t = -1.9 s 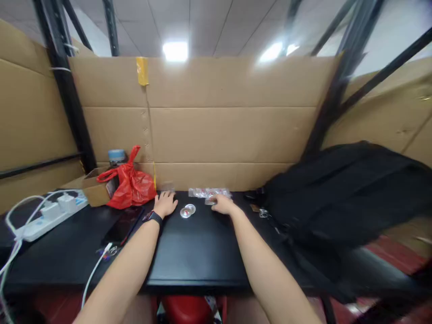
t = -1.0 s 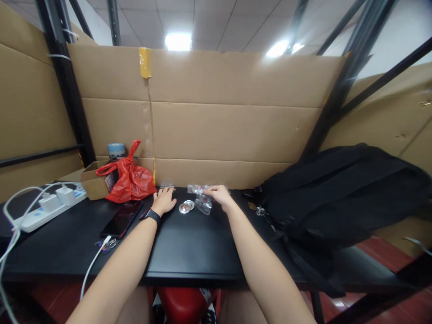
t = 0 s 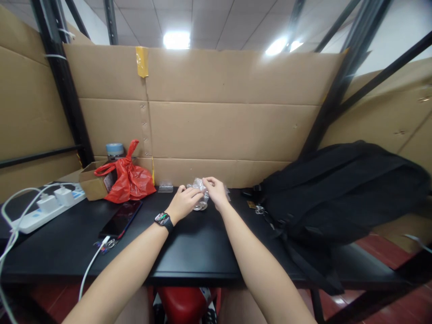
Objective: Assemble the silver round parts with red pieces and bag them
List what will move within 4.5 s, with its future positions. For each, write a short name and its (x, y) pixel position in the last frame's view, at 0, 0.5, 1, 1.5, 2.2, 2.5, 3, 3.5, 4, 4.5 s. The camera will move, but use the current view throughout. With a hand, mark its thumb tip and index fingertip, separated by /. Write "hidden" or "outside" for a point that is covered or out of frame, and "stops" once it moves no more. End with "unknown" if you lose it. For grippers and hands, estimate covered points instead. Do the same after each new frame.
small clear plastic bag: (199, 188) (179, 181) (166, 184) (166, 185) (166, 185) hidden hidden hidden hidden hidden
small clear plastic bag: hidden hidden (220, 192) (194, 195) (200, 188) (183, 185) (167, 182) stops
silver disc with red piece: hidden hidden (220, 193) (196, 196) (183, 203) (178, 206) stops
left hand: (199, 200)/(204, 196) (177, 190)/(183, 190) (170, 193)/(171, 188) (186, 189)/(187, 187) (192, 198)/(199, 194) (185, 189)/(188, 190) (174, 193)/(173, 190) (176, 193)/(177, 187) (177, 193)/(173, 189) (174, 191)/(171, 189)
right hand: (202, 179)/(202, 182) (206, 188)/(207, 183) (220, 200)/(217, 195) (198, 189)/(197, 190) (202, 182)/(204, 179) (205, 181)/(205, 181) (212, 200)/(208, 190) (214, 201)/(209, 194) (216, 199)/(211, 192) (218, 187)/(218, 188)

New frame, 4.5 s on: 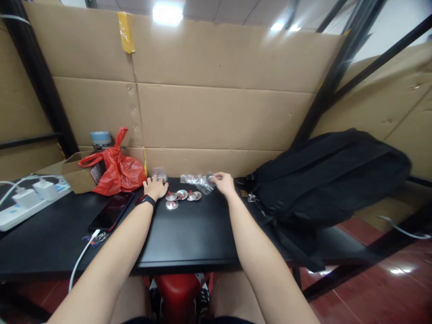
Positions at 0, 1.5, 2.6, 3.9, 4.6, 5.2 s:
small clear plastic bag: (205, 184) (194, 177) (160, 173) stops
silver disc with red piece: (207, 185) (189, 189) stops
left hand: (168, 183)/(164, 181) (173, 183)/(177, 172) (166, 183)/(166, 182) (166, 184)/(165, 177) stops
right hand: (212, 178)/(212, 178) (202, 169)/(202, 171) (200, 188)/(193, 184) (192, 183)/(193, 190) (209, 188)/(207, 180) (206, 187)/(206, 180)

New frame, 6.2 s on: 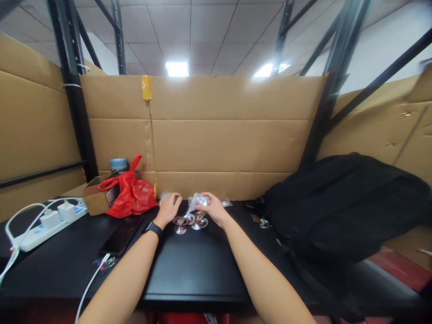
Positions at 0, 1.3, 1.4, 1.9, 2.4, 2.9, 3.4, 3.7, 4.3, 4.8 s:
small clear plastic bag: (196, 203) (195, 205) (196, 204) (196, 205) (195, 199) (167, 197) stops
silver disc with red piece: (201, 201) (192, 235) stops
left hand: (180, 199)/(181, 197) (194, 205)/(192, 209) (194, 205)/(192, 210) (192, 202)/(193, 203) (193, 209)/(198, 209) (166, 202)/(171, 202) (171, 206)/(173, 205) (173, 207)/(173, 206) (173, 208)/(173, 205) (173, 209)/(173, 201)
right hand: (196, 208)/(200, 196) (202, 198)/(205, 194) (206, 194)/(209, 192) (202, 207)/(204, 196) (196, 205)/(199, 194) (210, 204)/(209, 200) (208, 211)/(203, 209) (209, 210)/(204, 211) (223, 211)/(223, 206) (229, 211)/(226, 207)

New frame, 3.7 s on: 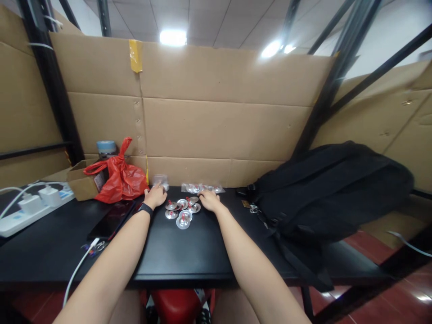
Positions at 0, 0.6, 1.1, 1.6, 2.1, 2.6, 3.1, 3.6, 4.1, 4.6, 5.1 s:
small clear plastic bag: hidden (215, 191) (217, 192) (189, 190) (190, 187) (193, 185) (191, 185) (167, 186) (162, 183) stops
silver disc with red piece: hidden hidden (217, 192) (194, 184) (178, 204) stops
left hand: (165, 193)/(165, 192) (166, 194)/(166, 191) (165, 195)/(165, 188) (163, 196)/(164, 187) (165, 196)/(167, 187) (187, 203)/(199, 189) (189, 195)/(193, 193) (170, 193)/(173, 195) (168, 191)/(167, 191) (169, 190)/(169, 190) (170, 191)/(170, 186)
right hand: (201, 196)/(196, 196) (215, 197)/(215, 193) (221, 197)/(218, 193) (195, 183)/(196, 183) (198, 178)/(198, 182) (198, 179)/(198, 182) (196, 179)/(195, 183) (195, 183)/(194, 185) (203, 193)/(198, 190) (200, 196)/(196, 189) (205, 184)/(202, 185)

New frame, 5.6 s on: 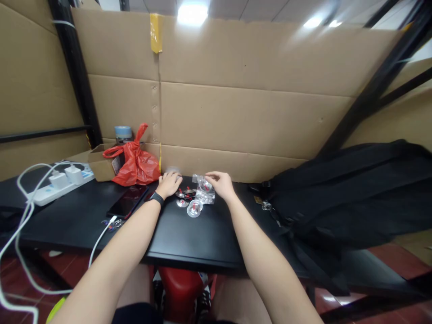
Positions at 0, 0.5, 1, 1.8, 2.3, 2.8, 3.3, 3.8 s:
small clear plastic bag: (205, 189) (205, 180) (209, 180) (207, 179) (204, 183) (203, 179) stops
silver disc with red piece: (206, 186) (196, 198) stops
left hand: (182, 178)/(182, 177) (181, 179)/(181, 177) (202, 189)/(209, 182) (207, 187)/(206, 189) (203, 178)/(199, 165) (202, 185)/(204, 173) (197, 181)/(196, 167) (196, 180)/(198, 176)
right hand: (205, 177)/(206, 177) (213, 170)/(214, 170) (215, 169)/(217, 170) (213, 173)/(216, 168) (210, 175)/(212, 166) (208, 178)/(212, 168) (206, 186)/(206, 167) (204, 183)/(203, 177)

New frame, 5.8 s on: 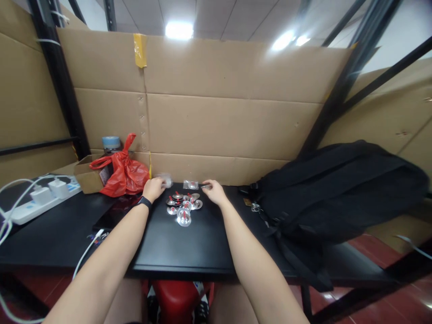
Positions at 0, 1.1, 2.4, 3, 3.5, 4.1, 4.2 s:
small clear plastic bag: hidden (208, 184) (196, 210) (194, 207) (197, 199) (192, 189) (190, 192)
silver disc with red piece: hidden (210, 183) (196, 211) (195, 208) (194, 208) (195, 212) (195, 212)
left hand: (164, 188)/(166, 185) (167, 183)/(169, 179) (169, 191)/(173, 188) (169, 192)/(173, 190) (169, 192)/(174, 191) (183, 178)/(188, 179) (185, 179)/(187, 180)
right hand: (204, 190)/(202, 185) (209, 184)/(209, 182) (200, 204)/(202, 199) (198, 203)/(197, 193) (202, 188)/(200, 180) (198, 184)/(198, 182) (195, 186)/(195, 183)

